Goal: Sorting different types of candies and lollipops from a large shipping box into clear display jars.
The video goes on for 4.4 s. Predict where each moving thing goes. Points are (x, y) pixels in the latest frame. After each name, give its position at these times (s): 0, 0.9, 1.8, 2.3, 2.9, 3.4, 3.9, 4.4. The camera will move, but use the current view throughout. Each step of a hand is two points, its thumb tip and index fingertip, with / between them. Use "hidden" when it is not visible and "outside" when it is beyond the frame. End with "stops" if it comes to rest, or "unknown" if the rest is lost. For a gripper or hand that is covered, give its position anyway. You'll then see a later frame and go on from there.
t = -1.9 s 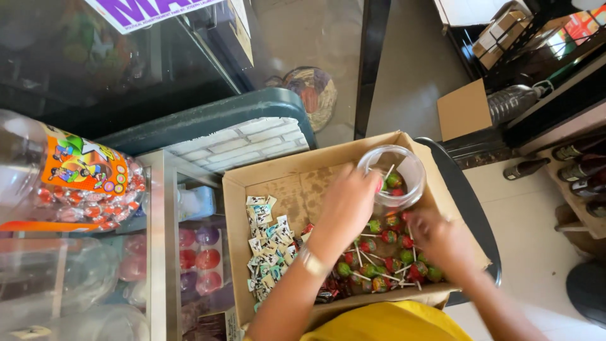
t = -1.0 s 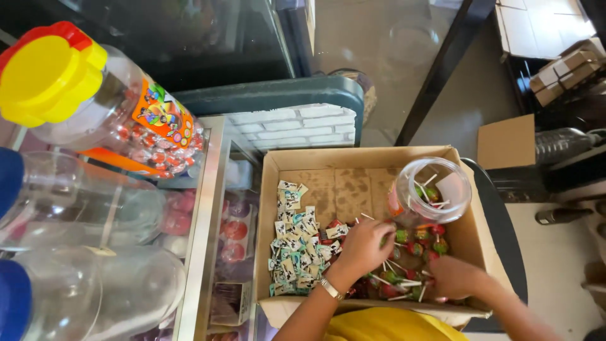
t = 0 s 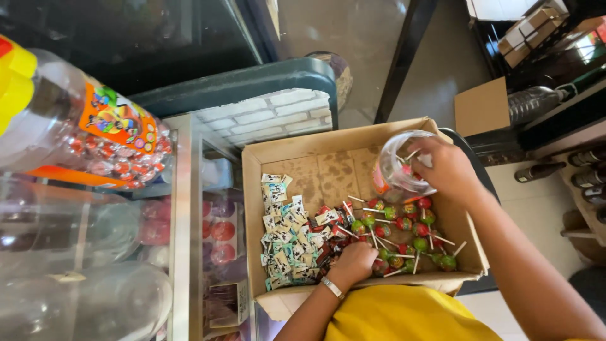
green lollipop: hidden hidden (397, 153) (419, 158) hidden hidden hidden hidden
left hand: (372, 258)/(371, 259) (406, 162)/(403, 165) (398, 167)/(402, 161) (413, 156)/(412, 153) (377, 230)/(375, 228) (418, 224)/(411, 221) (399, 242)/(402, 236) (407, 225)/(399, 219)
right hand: (412, 162)/(414, 149) (432, 235)/(430, 236) (415, 202)/(421, 200) (393, 251)/(397, 248) (429, 163)/(436, 166) (430, 242)/(431, 235) (425, 265)/(436, 258) (410, 160)/(415, 154)

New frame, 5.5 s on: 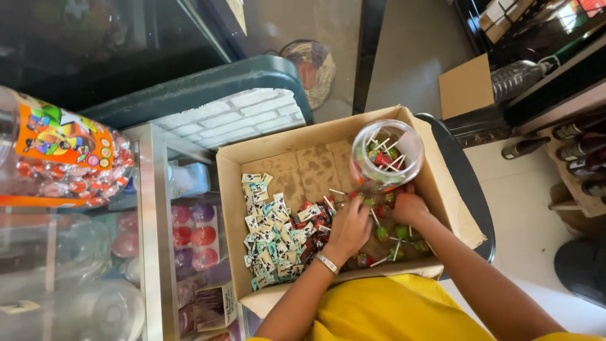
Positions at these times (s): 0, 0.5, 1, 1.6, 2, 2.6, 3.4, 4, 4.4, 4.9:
bunch of red and green lollipops: hidden hidden hidden (371, 234) (370, 234) (363, 232) (369, 249) stops
small bunch of colorful lollipops: hidden hidden (383, 216) (389, 217) (409, 218) (381, 263) (377, 256) (401, 246) (386, 156) hidden
left hand: (369, 216)/(370, 206) (367, 239)/(373, 229) (365, 234)/(373, 232) (372, 251)/(374, 229) (380, 226)/(377, 221) (355, 213)/(371, 222) (365, 221)/(386, 223) (360, 217)/(380, 231) (365, 223)/(386, 228) (363, 222)/(388, 231)
right hand: (380, 214)/(400, 190) (385, 245)/(379, 221) (385, 241)/(375, 219) (396, 237)/(381, 213) (407, 237)/(400, 210) (388, 292)/(365, 260) (373, 260)/(360, 240) (400, 263)/(379, 219) (389, 159)/(387, 147) (379, 235)/(378, 222)

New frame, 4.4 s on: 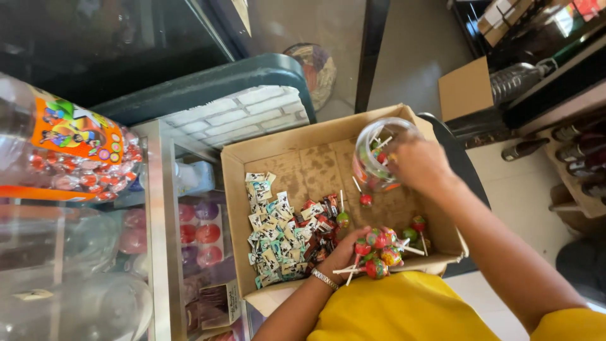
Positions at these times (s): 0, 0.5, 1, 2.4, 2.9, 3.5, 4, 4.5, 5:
bunch of red and green lollipops: (379, 252) (377, 254) (381, 251) (382, 251) (376, 252) (376, 255) (373, 247) (366, 249) (373, 251)
red lollipop: hidden hidden hidden (402, 158) (390, 149) (390, 149) (390, 149) (390, 149) hidden
yellow-green lollipop: hidden hidden (394, 255) (392, 258) (396, 259) (452, 151) (376, 144) stops
green lollipop: hidden hidden hidden hidden hidden (386, 251) (383, 239) (397, 180) (391, 146)
left hand: (367, 226)/(388, 231) (366, 225)/(391, 234) (366, 223)/(393, 230) (373, 231)/(392, 231) (373, 231)/(394, 231) (375, 236)/(397, 241) (370, 226)/(385, 225) (364, 224)/(389, 223) (363, 220)/(386, 223)
right hand: (391, 162)/(388, 150) (383, 238)/(382, 225) (393, 225)/(402, 198) (405, 178)/(403, 150) (378, 251)/(377, 235) (430, 157)/(442, 133) (394, 250)/(392, 225) (404, 195)/(406, 172) (380, 254)/(368, 232)

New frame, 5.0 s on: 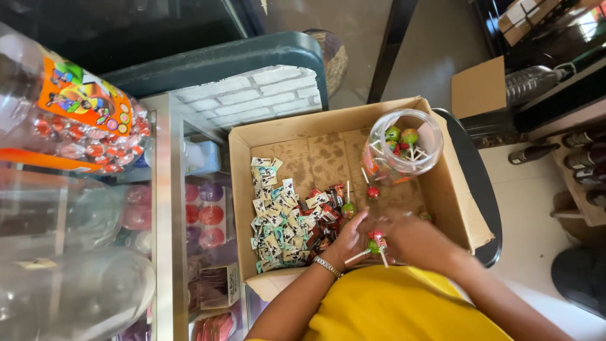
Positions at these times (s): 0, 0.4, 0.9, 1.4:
red lollipop: (377, 237) (390, 225) (401, 148) (401, 148)
green lollipop: (375, 247) (377, 247) (378, 243) (391, 191)
right hand: (385, 245)/(375, 222) (385, 244)/(379, 234) (391, 237)/(381, 198) (416, 206)/(403, 201)

